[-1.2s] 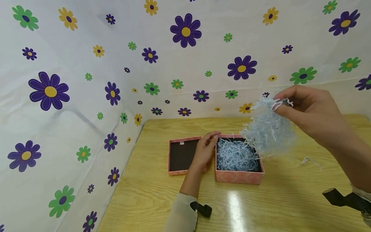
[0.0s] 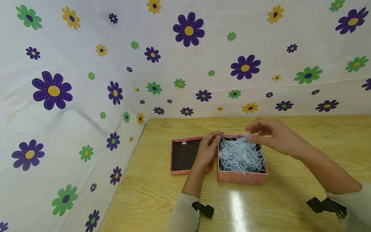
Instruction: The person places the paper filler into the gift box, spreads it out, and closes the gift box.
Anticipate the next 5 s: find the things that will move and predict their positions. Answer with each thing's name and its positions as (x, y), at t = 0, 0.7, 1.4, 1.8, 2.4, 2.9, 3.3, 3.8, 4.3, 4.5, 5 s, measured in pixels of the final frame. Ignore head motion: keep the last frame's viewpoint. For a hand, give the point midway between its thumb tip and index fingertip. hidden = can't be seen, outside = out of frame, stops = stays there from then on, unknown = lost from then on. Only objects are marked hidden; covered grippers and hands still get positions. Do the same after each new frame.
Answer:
right hand: (246, 135) (229, 157) (233, 143) (224, 160) (230, 146) (222, 166) (226, 150) (223, 149) (236, 130) (234, 134) (240, 134)

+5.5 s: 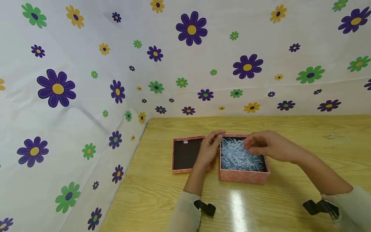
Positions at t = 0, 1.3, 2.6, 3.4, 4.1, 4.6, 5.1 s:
long paper shred scrap: (314, 161) (314, 161) (311, 160) (286, 151) (261, 142) (260, 154) hidden
small paper shred scrap: (287, 146) (287, 146) (287, 146) (283, 148) (261, 142) (260, 153) hidden
right hand: (245, 147) (229, 145) (304, 155) (279, 147) (260, 143) (258, 152) (245, 153)

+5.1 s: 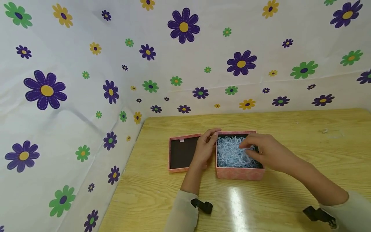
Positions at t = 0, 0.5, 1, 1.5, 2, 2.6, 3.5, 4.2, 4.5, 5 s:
pink gift box base: (240, 157) (240, 157) (240, 157) (240, 157) (240, 157) (240, 157) (244, 155) (244, 155) (244, 154) (251, 148)
clump of light blue shredded paper: (237, 152) (233, 154) (235, 153) (235, 153) (233, 155) (235, 153) (244, 147) stops
left hand: (219, 131) (219, 130) (219, 130) (219, 130) (219, 130) (219, 131) (221, 130) (220, 131) (219, 140) (226, 140)
right hand: (241, 151) (231, 156) (233, 152) (238, 151) (228, 156) (235, 150) (258, 146) (260, 139) (261, 142) (267, 140)

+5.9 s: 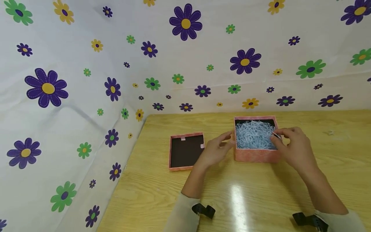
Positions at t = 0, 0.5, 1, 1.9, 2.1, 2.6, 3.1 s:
pink gift box lid: (187, 151) (187, 151) (187, 151) (226, 130) (240, 132) (244, 125) (256, 128)
left hand: (231, 134) (178, 128) (172, 145) (203, 128) (214, 128) (218, 124) (227, 127)
right hand: (270, 134) (223, 141) (203, 154) (248, 130) (261, 129) (272, 122) (282, 125)

